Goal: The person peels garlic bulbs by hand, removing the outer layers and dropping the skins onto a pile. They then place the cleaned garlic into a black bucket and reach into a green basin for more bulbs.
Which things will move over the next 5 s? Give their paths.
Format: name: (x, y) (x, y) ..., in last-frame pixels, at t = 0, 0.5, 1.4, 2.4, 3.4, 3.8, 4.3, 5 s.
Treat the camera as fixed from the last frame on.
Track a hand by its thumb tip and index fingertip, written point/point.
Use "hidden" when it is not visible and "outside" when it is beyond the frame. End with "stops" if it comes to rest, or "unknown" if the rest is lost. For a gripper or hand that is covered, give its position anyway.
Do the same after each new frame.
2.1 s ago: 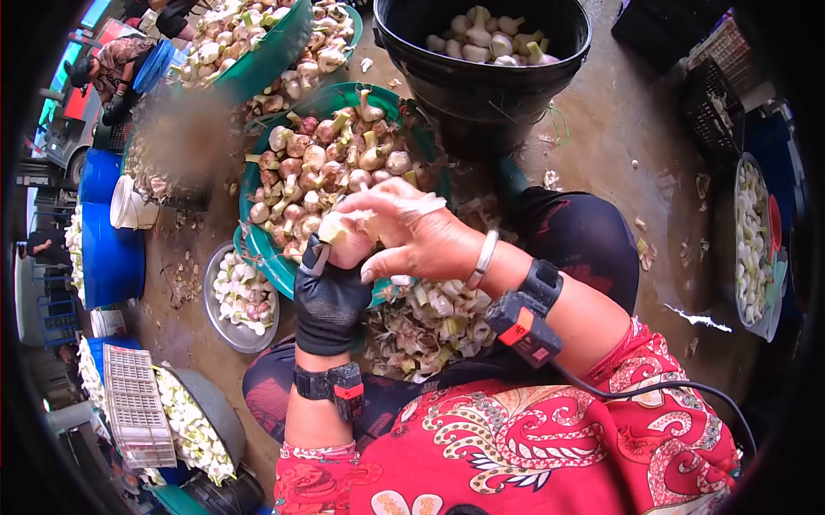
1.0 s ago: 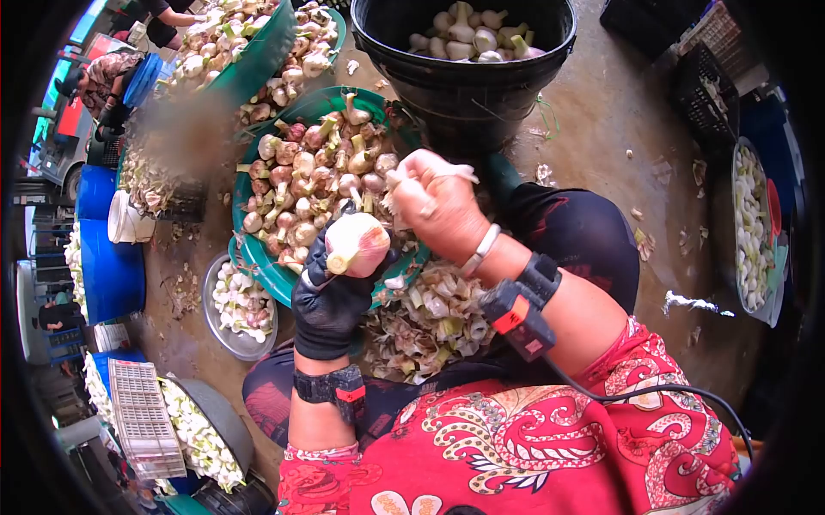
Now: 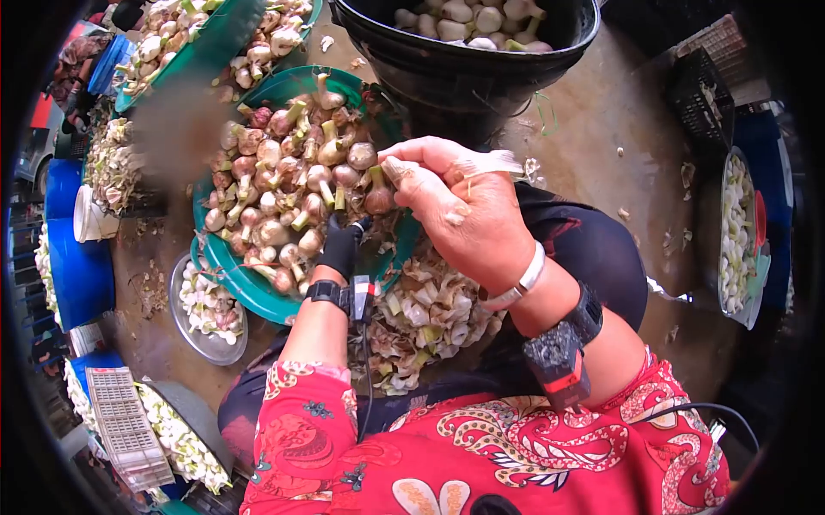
purple-streaked garlic bulb: hidden (377, 221) (369, 244) (343, 251) (361, 299) (343, 266) (335, 256) (296, 253)
left hand: (365, 221)/(350, 215) (364, 234)/(368, 212) (284, 282)/(291, 257) (300, 285)/(319, 262) (307, 321)/(314, 299) (298, 307)/(306, 286) (318, 314)/(297, 270) (260, 290)/(264, 267)
right hand: (402, 178)/(386, 168) (379, 208)/(375, 185) (365, 237)/(361, 247) (350, 304)/(319, 239) (343, 307)/(336, 326) (326, 307)/(328, 291) (326, 293)/(318, 265) (378, 327)/(355, 295)

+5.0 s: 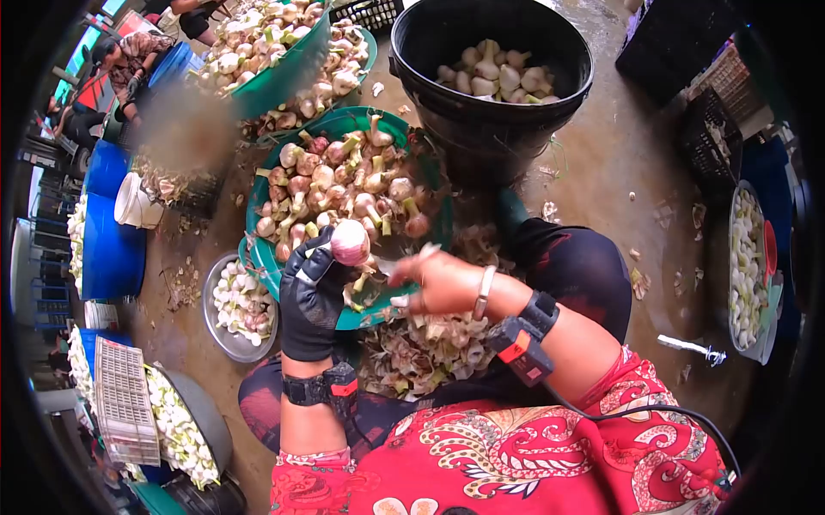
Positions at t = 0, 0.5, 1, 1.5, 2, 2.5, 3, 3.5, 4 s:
purple-streaked garlic bulb: (349, 242) (397, 88) (521, 89) stops
purple-streaked garlic bulb: (416, 224) (416, 224) (416, 224) (418, 218) (414, 225) (375, 229) (373, 250) (373, 293) (366, 270)
left hand: (322, 254)/(329, 238) (331, 159)/(351, 134) (419, 265)/(412, 253) (425, 234)/(421, 225) (414, 223)/(417, 223) (349, 243)/(360, 239) (339, 258)/(347, 239) (343, 274)/(350, 254) (347, 272)/(345, 245)
right hand: (407, 306)/(391, 281) (431, 201)/(426, 193) (452, 165)/(445, 162) (457, 170)/(452, 165) (448, 174)/(446, 169) (357, 248)/(367, 207) (372, 209)/(360, 227) (359, 264)/(348, 294) (359, 244)/(353, 245)

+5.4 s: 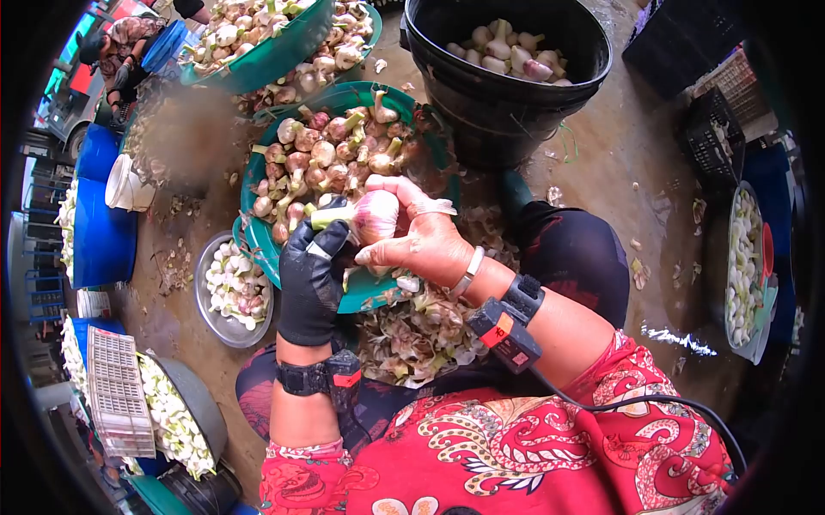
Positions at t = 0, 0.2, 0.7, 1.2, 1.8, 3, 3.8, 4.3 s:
purple-streaked garlic bulb: (374, 215) (379, 231) (383, 229) (334, 235) (372, 215) (437, 152) hidden hidden
left hand: (340, 229)/(345, 208) (346, 243)/(350, 228) (344, 250)/(344, 214) (301, 234)/(318, 224) (340, 226)/(346, 210) (401, 159)/(409, 154) (376, 175)/(377, 167) (376, 254)/(375, 255)
right hand: (359, 258)/(369, 190) (382, 219)/(374, 221) (381, 240)/(378, 223) (373, 258)/(369, 253) (393, 236)/(416, 249) (457, 163)/(456, 175) (470, 261)/(476, 253) (444, 216)/(441, 195)

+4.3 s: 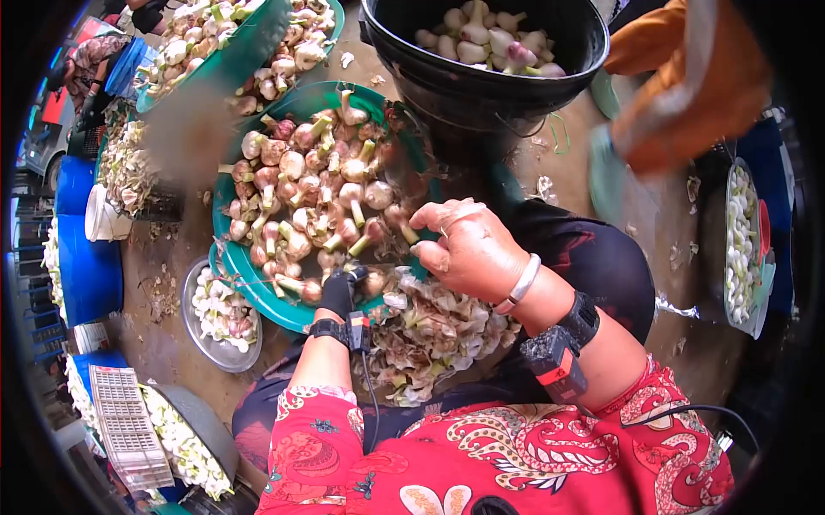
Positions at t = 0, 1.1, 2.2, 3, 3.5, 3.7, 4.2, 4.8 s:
white garlic bulb with thick stem: (370, 281) (327, 281) (346, 280) (359, 257) (328, 264) (367, 26) (434, 20) (499, 23)
small white garlic bulb: hidden hidden hidden (360, 281) (360, 281) (360, 281) (360, 281) (363, 237)
left hand: (359, 268)/(358, 268) (296, 299)/(308, 289) (313, 308)/(319, 291) (344, 319)/(306, 264) (297, 269)/(310, 252) (265, 174)/(280, 135) (363, 292)/(353, 282) (324, 311)/(330, 306)
right hand: (426, 246)/(420, 221) (325, 269)/(319, 251) (346, 278)/(324, 267) (372, 240)/(351, 231) (431, 251)/(427, 265) (455, 293)/(456, 289) (425, 268)/(417, 245) (361, 293)/(347, 253)

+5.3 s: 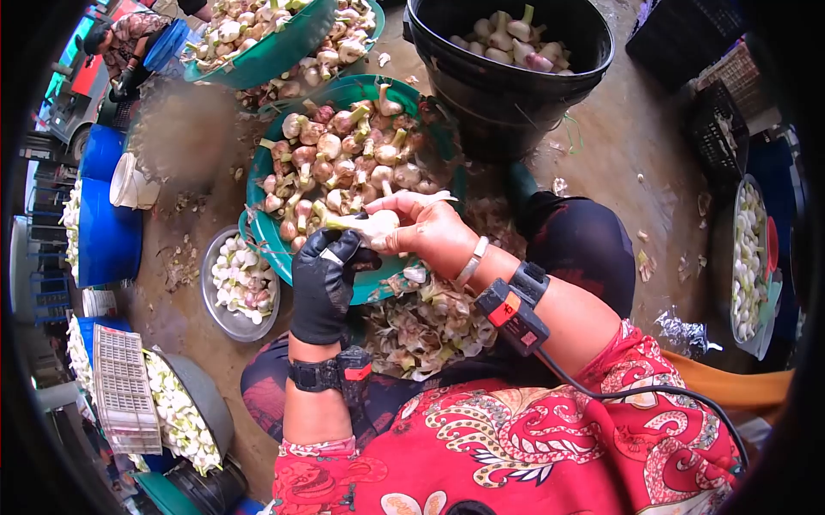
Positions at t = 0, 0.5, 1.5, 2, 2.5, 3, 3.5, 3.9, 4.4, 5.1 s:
small white garlic bulb: (379, 229) (374, 231) (391, 248) (358, 224) (364, 217) (357, 215) (362, 214) (364, 216) (262, 231) hidden
white garlic bulb with green stem: hidden hidden hidden hidden hidden hidden hidden hidden (392, 239) (405, 228)
left hand: (354, 235)/(365, 229) (357, 243)/(364, 234) (358, 252)/(362, 230) (321, 229)/(340, 218) (359, 243)/(351, 225) (333, 238)/(330, 223) (375, 249)/(373, 238) (346, 245)/(338, 228) (244, 261)/(240, 246) (402, 239)/(396, 233)
right hand: (380, 245)/(367, 209) (375, 223)/(365, 203) (375, 226)/(373, 243) (426, 151)/(416, 158) (379, 219)/(388, 214) (405, 197)/(406, 202) (383, 214)/(391, 212) (368, 231)/(363, 211) (411, 295)/(412, 295) (428, 208)/(409, 189)

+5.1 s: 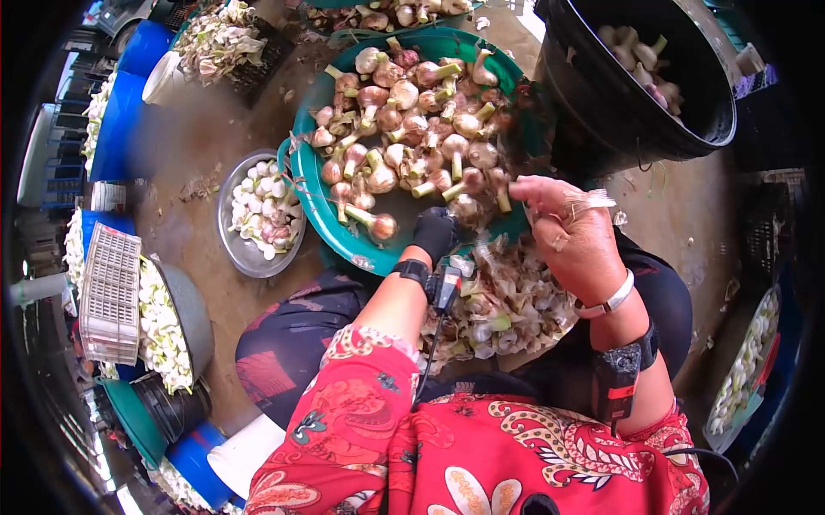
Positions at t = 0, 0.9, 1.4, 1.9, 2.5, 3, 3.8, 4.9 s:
white garlic bulb with green stem: (464, 211) (472, 238) (475, 236) (481, 258) (488, 228) (521, 233) (705, 65) hidden
brownish garlic bulb with long stem: (383, 227) (383, 227) (383, 227) (383, 227) (383, 227) (383, 227) (383, 227) (449, 198)
left hand: (458, 222)/(451, 212) (427, 233)/(442, 222) (427, 232)/(440, 220) (429, 251)/(440, 231) (437, 241)/(449, 220) (448, 243)/(450, 194) (524, 54)/(533, 19) (377, 215)/(410, 189)
right hand: (533, 224)/(519, 192) (467, 263)/(457, 198) (479, 228)/(459, 183) (487, 211)/(452, 238) (508, 239)/(471, 215) (511, 252)/(496, 201) (485, 336)/(485, 330) (456, 255)/(457, 176)

